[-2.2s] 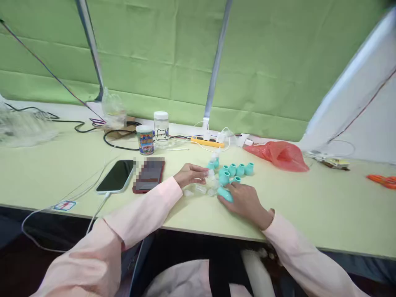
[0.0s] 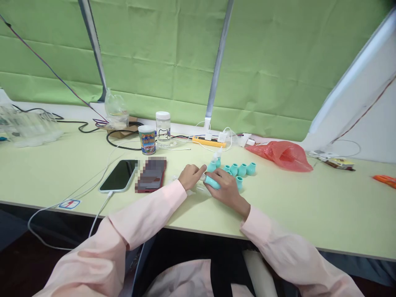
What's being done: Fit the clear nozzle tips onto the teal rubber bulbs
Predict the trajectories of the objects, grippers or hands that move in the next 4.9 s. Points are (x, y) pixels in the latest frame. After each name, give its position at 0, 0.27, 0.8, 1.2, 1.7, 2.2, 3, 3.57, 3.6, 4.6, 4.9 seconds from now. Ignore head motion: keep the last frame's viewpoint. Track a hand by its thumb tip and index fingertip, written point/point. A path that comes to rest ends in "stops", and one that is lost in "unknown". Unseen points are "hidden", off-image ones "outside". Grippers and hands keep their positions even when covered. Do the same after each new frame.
teal rubber bulb: (212, 182) (212, 182) (215, 181) (215, 181) (219, 178) (221, 177) (217, 180) (216, 181) (217, 181) (216, 186) (217, 188)
clear nozzle base: (204, 176) (205, 176) (206, 175) (207, 176) (209, 172) (211, 169) (210, 173) stops
small translucent nozzle tip: hidden hidden hidden hidden hidden (194, 180) (206, 168) stops
left hand: (207, 166)/(195, 178) (209, 167)/(198, 180) (212, 170)/(202, 180) (211, 170)/(204, 179) (212, 169)/(207, 177) (192, 185)/(197, 181) (207, 163)/(206, 166) (208, 166)/(204, 168) (208, 166)/(203, 168) (209, 168)/(212, 172) (208, 167)/(213, 172)
right hand: (208, 182)/(206, 176) (211, 182)/(206, 175) (208, 181)/(208, 175) (205, 182)/(206, 186) (210, 178)/(211, 179) (210, 178)/(214, 175) (210, 178)/(210, 179) stops

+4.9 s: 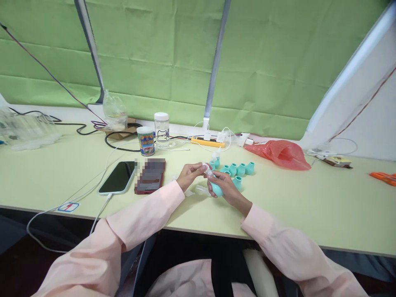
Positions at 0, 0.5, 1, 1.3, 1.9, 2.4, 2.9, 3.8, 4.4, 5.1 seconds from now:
teal rubber bulb: (217, 188) (215, 184) (216, 183) (216, 185) (217, 187) (217, 186) (270, 159) (264, 175) stops
clear nozzle base: (210, 175) (208, 174) (208, 174) (209, 175) (211, 176) (211, 175) (275, 146) (272, 158) (269, 167) (269, 167)
small translucent nozzle tip: (206, 168) (206, 169) (206, 169) (206, 171) (208, 169) (208, 169) (279, 138) (275, 152) (272, 162) (272, 162)
clear nozzle base: hidden hidden hidden hidden hidden hidden (212, 191) (212, 191) (210, 192) (214, 174)
left hand: (207, 167)/(212, 172) (206, 166)/(208, 168) (206, 166)/(211, 169) (207, 168)/(210, 174) (208, 171)/(212, 176) (206, 170)/(212, 174) (204, 181)/(207, 179) (196, 181)/(199, 181) (202, 176)/(202, 176) (209, 173)/(210, 174)
right hand: (210, 175)/(207, 179) (209, 176)/(209, 181) (208, 178)/(208, 182) (209, 178)/(208, 183) (210, 179)/(209, 183) (210, 178)/(211, 186) (271, 147)/(270, 150) unknown

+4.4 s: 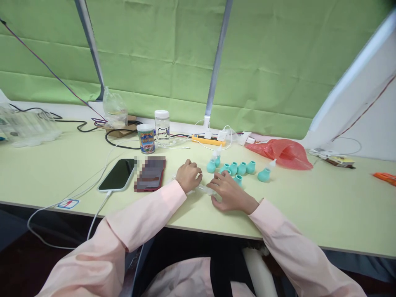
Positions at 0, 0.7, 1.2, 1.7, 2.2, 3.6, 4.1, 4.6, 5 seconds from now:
teal rubber bulb: (238, 180) (238, 180) (238, 180) (238, 180) (238, 180) (238, 180) (236, 180) (235, 177) (224, 176)
clear nozzle base: (210, 191) (214, 173) (213, 175) (213, 174) (212, 173) (211, 172) (211, 174) (211, 172) (209, 171)
left hand: (202, 175)/(202, 175) (209, 172)/(210, 173) (213, 176)/(215, 174) (210, 176)/(210, 177) (211, 175)/(212, 172) (209, 170)/(204, 159) (208, 171)/(199, 162) (209, 174)/(206, 167) (211, 175)/(209, 169)
right hand: (213, 196)/(209, 190) (217, 177)/(216, 169) (218, 175)/(216, 171) (217, 176)/(216, 173) (218, 176)/(219, 175) (222, 178)/(226, 166) (232, 183)/(236, 177) (233, 188)/(232, 174) (225, 184)/(221, 174)

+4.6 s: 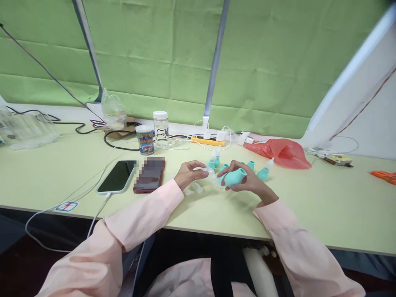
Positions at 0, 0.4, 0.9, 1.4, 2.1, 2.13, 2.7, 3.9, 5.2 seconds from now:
teal rubber bulb: (235, 177) (223, 176) (219, 183) (212, 186) (211, 182) (211, 182) (211, 182) (228, 172) (222, 177)
clear nozzle base: (210, 172) (209, 172) (208, 179) (202, 182) (201, 179) (201, 179) (201, 174) (225, 161) (215, 168)
left hand: (208, 174)/(205, 168) (211, 176)/(208, 169) (210, 174)/(208, 178) (203, 168)/(202, 177) (201, 165)/(201, 174) (200, 165)/(201, 173) (200, 163)/(202, 172) (210, 181)/(218, 177) (196, 191)/(197, 190)
right hand: (232, 188)/(231, 174) (225, 184)/(221, 174) (214, 187)/(215, 181) (208, 189)/(209, 187) (203, 187)/(207, 185) (202, 188)/(207, 186) (208, 176)/(206, 181) (226, 169)/(224, 171) (218, 177)/(217, 180)

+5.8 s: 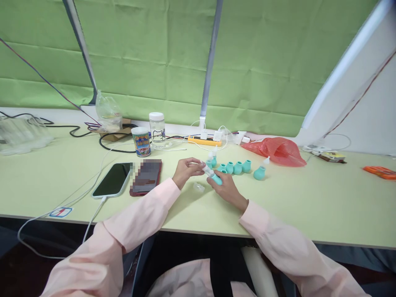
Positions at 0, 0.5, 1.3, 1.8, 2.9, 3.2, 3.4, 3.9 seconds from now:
teal rubber bulb: (216, 179) (212, 181) (215, 186) (246, 169) (247, 180) stops
clear nozzle base: (209, 172) (207, 173) (211, 172) (247, 156) (253, 170) stops
small translucent nozzle tip: (205, 167) (204, 168) (207, 167) (247, 148) (255, 165) stops
left hand: (205, 165)/(203, 165) (205, 165)/(201, 165) (206, 165)/(210, 165) (203, 179)/(205, 176) (194, 175)/(192, 176) (201, 176)/(197, 177) (203, 178)/(200, 178) (202, 178)/(202, 178)
right hand: (210, 179)/(212, 183) (206, 179)/(207, 184) (209, 176)/(207, 178) (241, 161)/(244, 162) (219, 190)/(211, 177) (222, 188)/(213, 178) (221, 190)/(210, 180) (218, 190)/(210, 179)

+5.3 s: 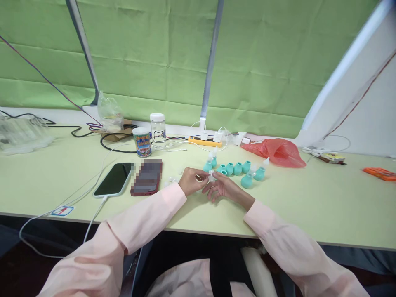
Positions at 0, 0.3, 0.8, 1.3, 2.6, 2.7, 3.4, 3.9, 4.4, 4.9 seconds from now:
clear nozzle base: (211, 177) (212, 177) (211, 175) (212, 175) (210, 175) (211, 173) (227, 170) (230, 168) (227, 168) (226, 167)
right hand: (213, 173)/(207, 179) (213, 173)/(207, 179) (212, 176)/(207, 178) (214, 175)/(209, 178) (213, 177)/(209, 176) (215, 174)/(213, 174) (227, 167)/(227, 170) (227, 169)/(229, 174) (225, 169)/(228, 173) (221, 168)/(226, 173)

